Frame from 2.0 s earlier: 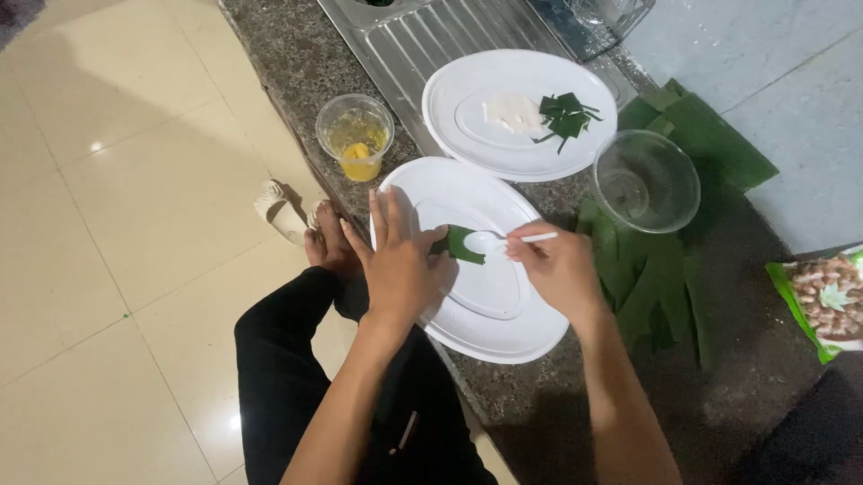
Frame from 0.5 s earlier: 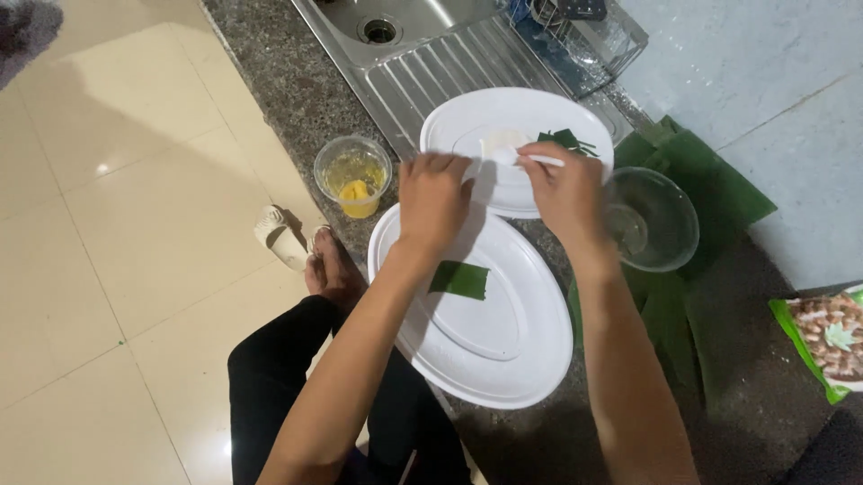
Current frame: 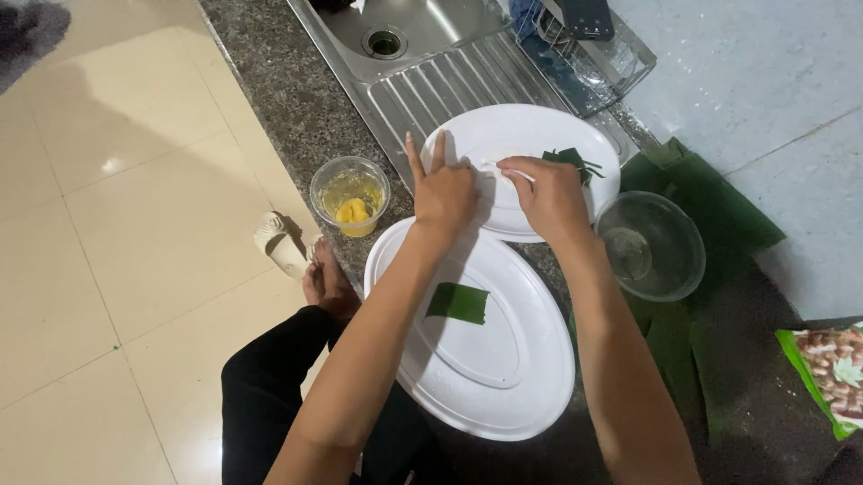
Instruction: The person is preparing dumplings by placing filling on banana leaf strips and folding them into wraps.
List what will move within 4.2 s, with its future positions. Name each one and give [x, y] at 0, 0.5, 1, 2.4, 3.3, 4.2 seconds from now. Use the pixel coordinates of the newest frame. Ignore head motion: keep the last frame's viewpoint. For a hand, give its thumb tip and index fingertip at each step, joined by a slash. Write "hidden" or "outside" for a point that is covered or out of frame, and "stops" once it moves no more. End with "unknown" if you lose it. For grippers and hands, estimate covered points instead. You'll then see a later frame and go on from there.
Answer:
white plastic spoon: [502, 168] [503, 174] [509, 181] [492, 219] stops
small piece of white dough: hidden hidden hidden [474, 166] [504, 222] hidden
left hand: [472, 195]/[463, 167] [468, 191]/[469, 174] [467, 187]/[474, 173] [462, 171]/[473, 156] [475, 237]/[477, 225] [484, 302]/[476, 272]
right hand: [508, 171]/[499, 167] [510, 177]/[501, 175] [519, 189]/[506, 180] [529, 208]/[524, 201] [516, 221]/[508, 222] [477, 310]/[465, 292]

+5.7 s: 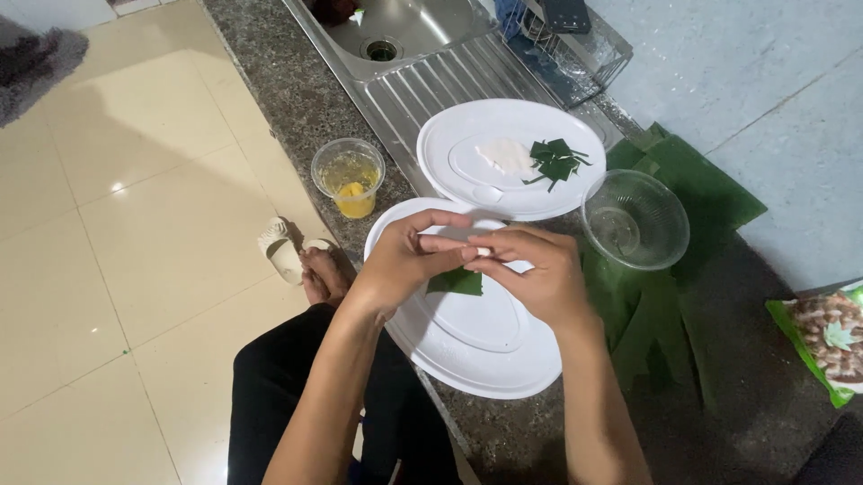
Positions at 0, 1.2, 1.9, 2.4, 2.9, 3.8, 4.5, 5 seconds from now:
small piece of white dough: [483, 252] [475, 247] [478, 244] [475, 241] [484, 249] [468, 239] [479, 245] [478, 237]
left hand: [472, 257]/[470, 221] [474, 252]/[473, 242] [469, 250]/[471, 238] [478, 255]/[473, 233] [479, 253]/[473, 238] [465, 251]/[463, 235] [471, 252]/[468, 237] [468, 251]/[468, 241]
right hand: [473, 258]/[471, 239] [483, 252]/[478, 240] [492, 246]/[486, 241] [485, 244]/[477, 228] [482, 255]/[475, 236] [487, 244]/[476, 243] [486, 248]/[480, 236] [498, 246]/[485, 245]

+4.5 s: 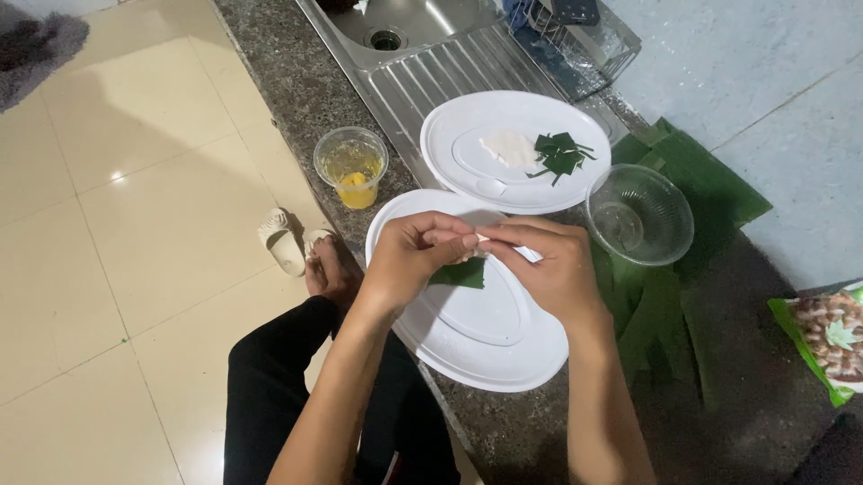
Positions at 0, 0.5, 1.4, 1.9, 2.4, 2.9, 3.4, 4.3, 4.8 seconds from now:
left hand: [474, 246]/[471, 231] [470, 245]/[471, 235] [481, 241]/[480, 229] [485, 249]/[482, 233] [482, 246]/[474, 228] [475, 244]/[472, 235] [481, 243]/[476, 223] [495, 252]/[480, 210] [502, 260]/[487, 206]

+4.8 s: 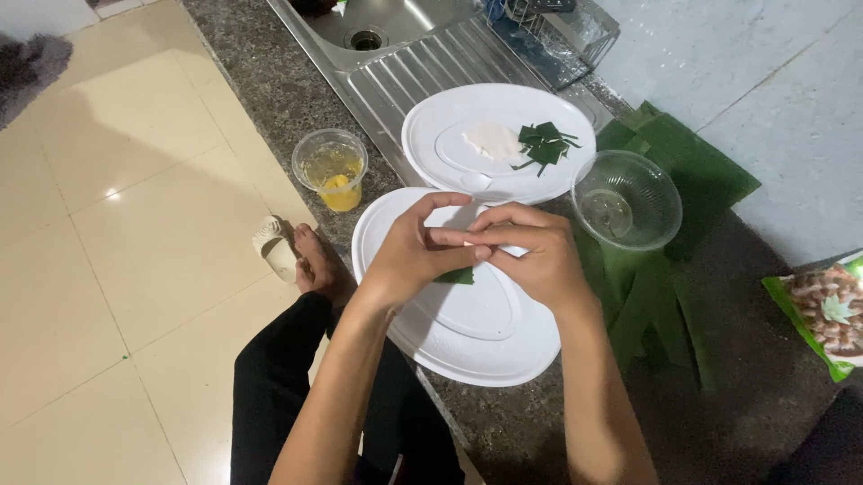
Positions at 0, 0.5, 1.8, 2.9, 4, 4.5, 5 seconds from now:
left hand: [484, 257]/[468, 203] [469, 243]/[468, 232] [473, 242]/[465, 230] [463, 241]/[455, 214] [481, 251]/[466, 203] [482, 256]/[468, 199] [466, 247]/[455, 201]
right hand: [474, 243]/[467, 241] [489, 239]/[485, 229] [482, 242]/[478, 230] [468, 240]/[467, 210] [468, 239]/[459, 232] [471, 240]/[458, 241] [478, 242]/[472, 233]

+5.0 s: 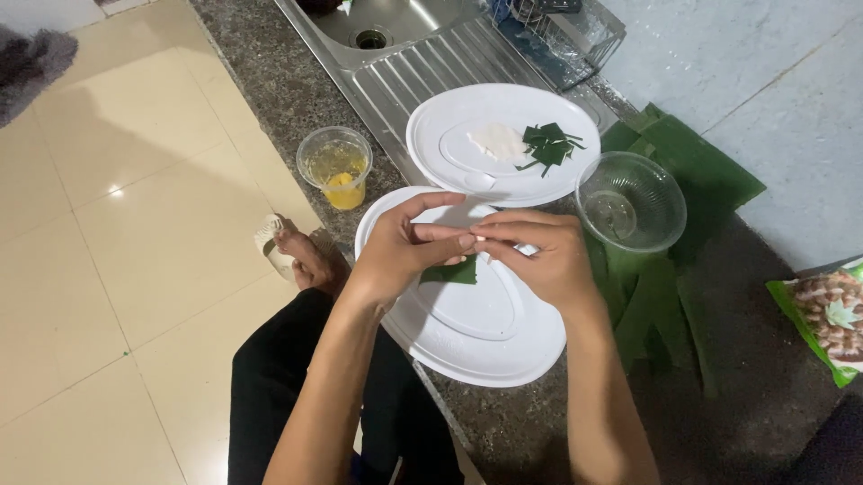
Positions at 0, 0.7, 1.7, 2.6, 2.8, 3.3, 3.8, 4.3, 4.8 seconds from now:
left hand: [471, 246]/[460, 200] [456, 237]/[454, 223] [467, 242]/[461, 227] [455, 240]/[456, 222] [463, 239]/[464, 221] [464, 232]/[457, 211] [463, 234]/[456, 215] [482, 251]/[468, 206] [479, 251]/[467, 201]
right hand: [482, 240]/[477, 232] [494, 229]/[488, 212] [484, 236]/[480, 231] [493, 225]/[478, 220] [477, 231]/[467, 213] [473, 238]/[470, 208] [479, 236]/[476, 224] [470, 240]/[468, 229] [473, 238]/[456, 235]

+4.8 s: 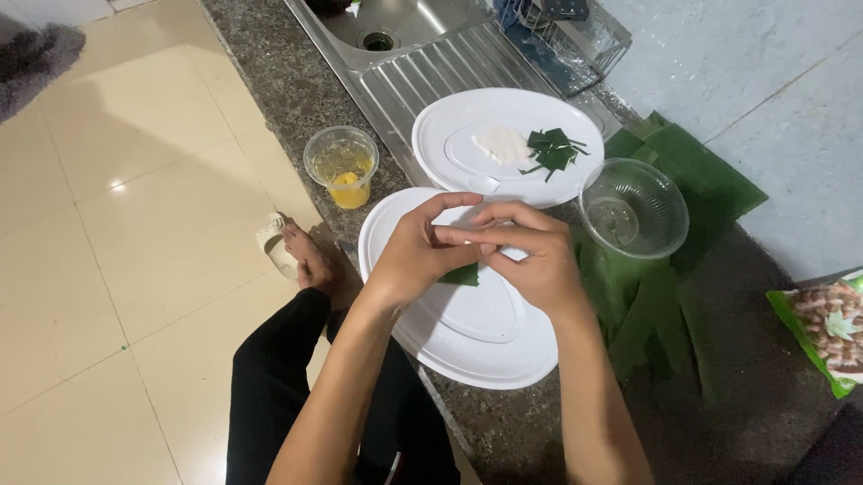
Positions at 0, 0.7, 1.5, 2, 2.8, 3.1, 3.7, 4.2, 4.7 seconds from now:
left hand: [486, 251]/[475, 202] [482, 257]/[471, 196] [462, 240]/[463, 224] [471, 243]/[469, 219] [479, 243]/[466, 204] [485, 251]/[469, 197] [482, 254]/[470, 195] [472, 245]/[465, 206] [460, 241]/[461, 227]
right hand: [479, 239]/[463, 234] [475, 243]/[461, 237] [494, 234]/[491, 229] [488, 234]/[477, 213] [480, 239]/[475, 229] [477, 241]/[474, 231] [471, 247]/[461, 236] [480, 241]/[475, 229] [490, 237]/[485, 225]

